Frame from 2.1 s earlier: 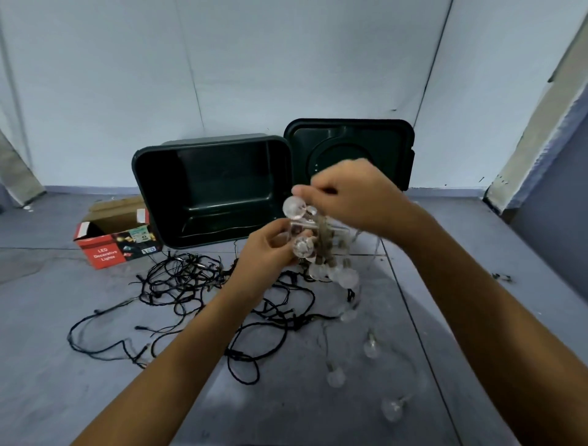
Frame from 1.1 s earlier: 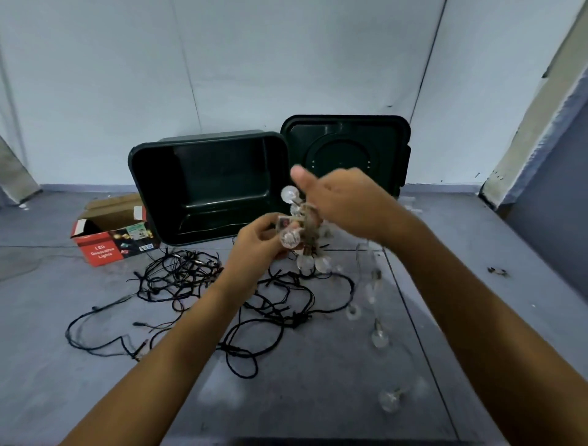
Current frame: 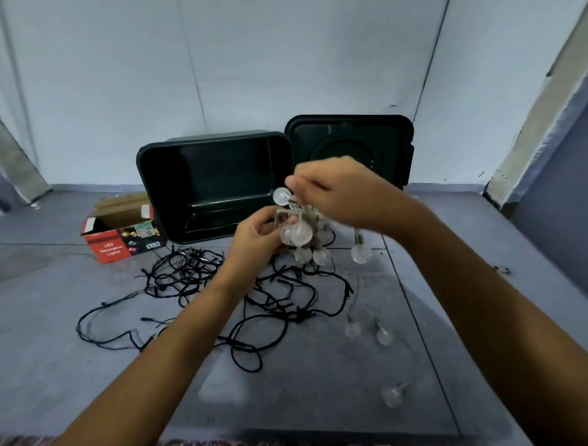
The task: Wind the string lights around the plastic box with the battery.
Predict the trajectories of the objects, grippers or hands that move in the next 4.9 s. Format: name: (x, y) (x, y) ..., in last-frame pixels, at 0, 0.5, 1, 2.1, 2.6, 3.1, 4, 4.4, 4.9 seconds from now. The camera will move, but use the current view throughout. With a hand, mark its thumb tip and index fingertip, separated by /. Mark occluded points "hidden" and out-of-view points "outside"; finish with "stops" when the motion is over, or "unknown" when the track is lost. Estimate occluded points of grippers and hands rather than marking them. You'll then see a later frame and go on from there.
clear globe string lights with battery box: (305, 225) (299, 202) (290, 209) (291, 207) (322, 237) (276, 186) (294, 208) (283, 213) (309, 243)
left hand: (297, 223)/(302, 212) (289, 210)/(293, 197) (284, 211)/(290, 202) (282, 206)/(288, 198) (311, 234)/(317, 227) (265, 187)/(269, 178) (277, 210)/(286, 200) (273, 209)/(278, 204) (299, 238)/(303, 229)
right hand: (286, 177)/(301, 202) (311, 237)/(306, 254) (282, 208)/(292, 238) (286, 245)/(299, 273) (315, 128)/(310, 184) (301, 263)/(296, 290) (298, 223)/(284, 237) (290, 243)/(285, 232) (307, 219)/(318, 217)

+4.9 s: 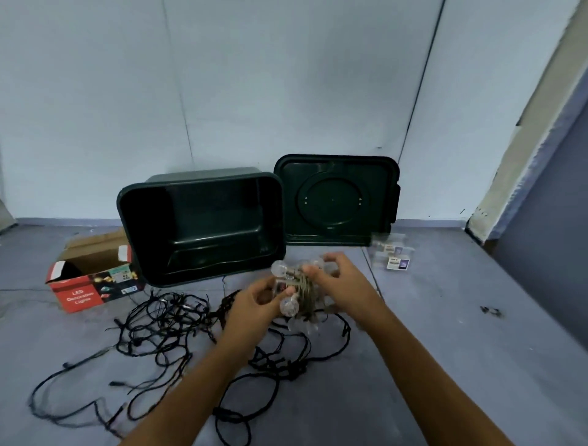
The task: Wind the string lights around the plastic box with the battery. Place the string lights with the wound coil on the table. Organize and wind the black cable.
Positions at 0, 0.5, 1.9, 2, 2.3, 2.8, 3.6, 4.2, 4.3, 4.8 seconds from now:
clear globe string lights with battery box: (303, 291) (344, 236) (335, 248) stops
thick black light cable: (280, 359) (280, 359) (280, 359) (262, 344) (243, 349) (237, 345) (214, 345) (206, 348) (205, 349) (139, 377)
thin black light cable: (161, 326) (161, 326) (161, 326) (161, 326) (161, 326) (133, 325) (122, 327) (124, 346) (126, 347) (121, 364)
left hand: (293, 287)/(297, 276) (332, 226)/(338, 228) (273, 269)/(278, 263) (261, 295)/(267, 283) (250, 311)/(246, 287) (238, 307)/(222, 283) (228, 260)/(227, 271) (217, 272)/(223, 270) (211, 269)/(220, 271) (243, 275)/(254, 273)
right hand: (301, 266)/(312, 261) (348, 219)/(353, 233) (293, 285)/(291, 282) (276, 307)/(271, 299) (284, 308)/(289, 299) (325, 304)/(323, 299) (330, 264)/(329, 274) (351, 256)/(346, 261) (344, 265)/(338, 271) (221, 275)/(238, 291)

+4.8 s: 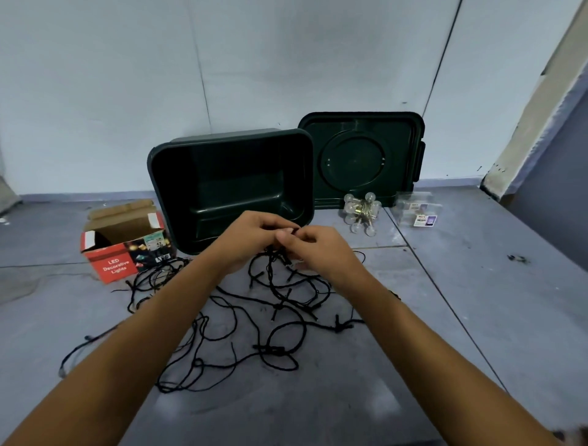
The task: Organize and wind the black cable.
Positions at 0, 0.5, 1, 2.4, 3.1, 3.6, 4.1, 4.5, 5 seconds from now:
thick black light cable: (294, 299) (318, 285) (329, 279) (334, 287) (324, 292) (330, 289) (326, 290) (332, 288) (335, 283)
thin black light cable: (188, 322) (194, 306) (200, 303) (194, 306) (181, 289) (172, 288) (174, 284) (177, 291) (184, 315)
left hand: (293, 232)/(305, 229) (250, 211)/(255, 220) (256, 222)/(251, 227) (201, 251)/(200, 232) (287, 267)/(286, 266) (259, 240)/(258, 241) (265, 245)/(265, 230) (295, 277)/(296, 273) (292, 260)/(293, 271)
right hand: (275, 231)/(287, 249) (354, 243)/(342, 252) (395, 227)/(390, 223) (448, 251)/(435, 248) (331, 276)/(328, 268) (376, 238)/(373, 242) (351, 240)/(344, 232) (320, 325)/(322, 325) (359, 211)/(358, 227)

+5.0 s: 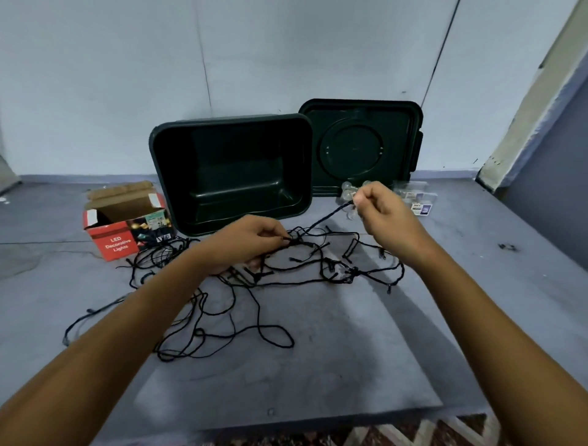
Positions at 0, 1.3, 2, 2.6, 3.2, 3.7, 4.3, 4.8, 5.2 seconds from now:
thick black light cable: (331, 262) (329, 281) (332, 289) (332, 292) (326, 297) (349, 291) (350, 288) (350, 295) (353, 303)
thin black light cable: (184, 290) (173, 268) (177, 265) (200, 279) (197, 288) (182, 299) (182, 290) (172, 288) (178, 290)
left hand: (289, 238)/(291, 248) (295, 238)/(299, 213) (274, 235)/(277, 232) (301, 181)/(297, 186) (280, 207)/(291, 202) (204, 267)/(218, 246) (220, 239)/(214, 249) (184, 225)/(186, 234) (200, 243)/(189, 240)
right hand: (355, 191)/(354, 206) (302, 223)/(303, 228) (334, 274)/(343, 291) (301, 229)/(296, 239) (286, 239)/(287, 257) (368, 202)/(357, 215) (343, 228)/(345, 209) (335, 234)/(338, 240) (308, 234)/(306, 226)

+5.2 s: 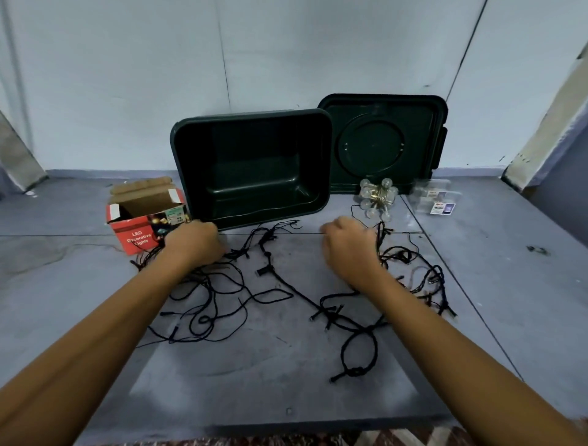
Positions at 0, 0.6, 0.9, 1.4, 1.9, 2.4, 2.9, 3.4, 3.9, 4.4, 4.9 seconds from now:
thick black light cable: (372, 303) (372, 283) (395, 260) (393, 265) (419, 259) (416, 264) (417, 258) (406, 257) (405, 245) (393, 241) (351, 215)
thin black light cable: (198, 285) (181, 266) stops
left hand: (218, 239)/(208, 236) (314, 216)/(315, 222) (357, 188)/(355, 187) (393, 160)/(394, 195) (352, 163)/(364, 176) (394, 190)/(402, 227) (304, 101)/(349, 103) (390, 176)/(400, 236) (289, 66)/(329, 54) (372, 170)/(391, 232) (308, 82)/(343, 99)
right hand: (326, 233)/(325, 225) (310, 210)/(311, 218) (350, 128)/(361, 144) (353, 154)/(353, 166) (346, 222)/(341, 258) (380, 117)/(358, 174) (350, 238)/(337, 261) (358, 122)/(355, 166) (349, 239)/(343, 266) (356, 137)/(377, 171) (351, 237)/(341, 262)

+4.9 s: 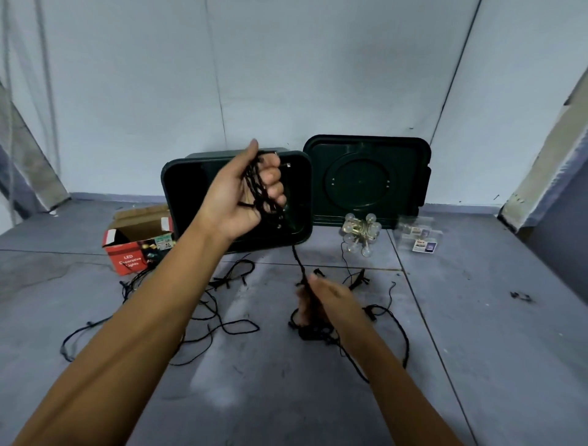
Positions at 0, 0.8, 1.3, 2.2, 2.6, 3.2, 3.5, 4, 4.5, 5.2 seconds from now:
thick black light cable: (299, 257) (320, 281) (277, 191) (283, 195) (308, 240) (288, 224) (277, 198) (288, 195) (292, 242) (285, 234)
left hand: (260, 141)/(279, 161) (324, 215)/(324, 250) (269, 142)/(295, 153) (283, 150)/(297, 163) (317, 185)/(325, 236) (303, 189)/(304, 206) (289, 159)/(297, 174) (295, 149)/(305, 161) (309, 203)/(318, 241) (294, 194)/(312, 215)
right hand: (307, 275)/(296, 299) (309, 190)/(311, 224) (301, 273)/(293, 292) (320, 258)/(311, 281) (308, 213)/(308, 242) (325, 233)/(316, 259) (343, 238)/(333, 258) (304, 248)/(312, 229) (301, 220)/(299, 256) (336, 245)/(335, 264)

